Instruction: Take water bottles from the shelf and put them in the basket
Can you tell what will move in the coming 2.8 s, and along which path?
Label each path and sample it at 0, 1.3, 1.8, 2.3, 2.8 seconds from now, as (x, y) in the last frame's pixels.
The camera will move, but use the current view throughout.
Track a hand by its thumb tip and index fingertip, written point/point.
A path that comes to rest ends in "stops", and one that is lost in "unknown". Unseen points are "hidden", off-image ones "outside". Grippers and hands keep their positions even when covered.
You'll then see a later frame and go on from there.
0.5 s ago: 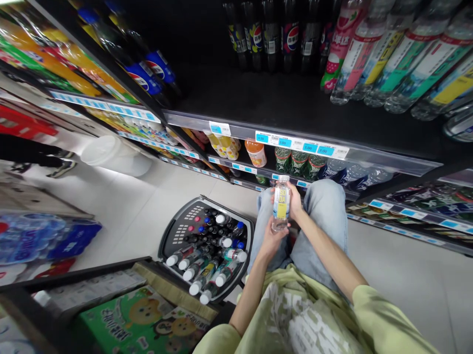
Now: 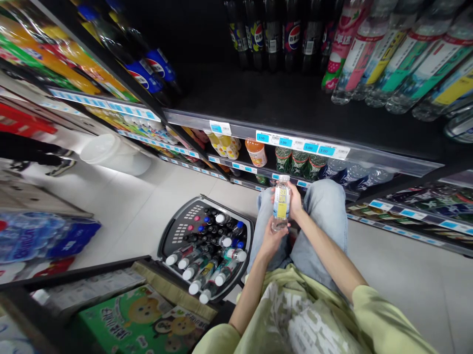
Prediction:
clear water bottle with yellow label: (281, 204) (280, 208) (280, 207) (250, 250) (207, 267)
left hand: (286, 227)/(283, 216) (274, 219)/(286, 220) (271, 220)/(287, 229) (252, 247)/(249, 242) (196, 264)/(192, 269)
right hand: (285, 179)/(277, 183) (286, 181)/(278, 184) (279, 185)/(276, 187) (250, 267)/(245, 235) (261, 255)/(264, 242)

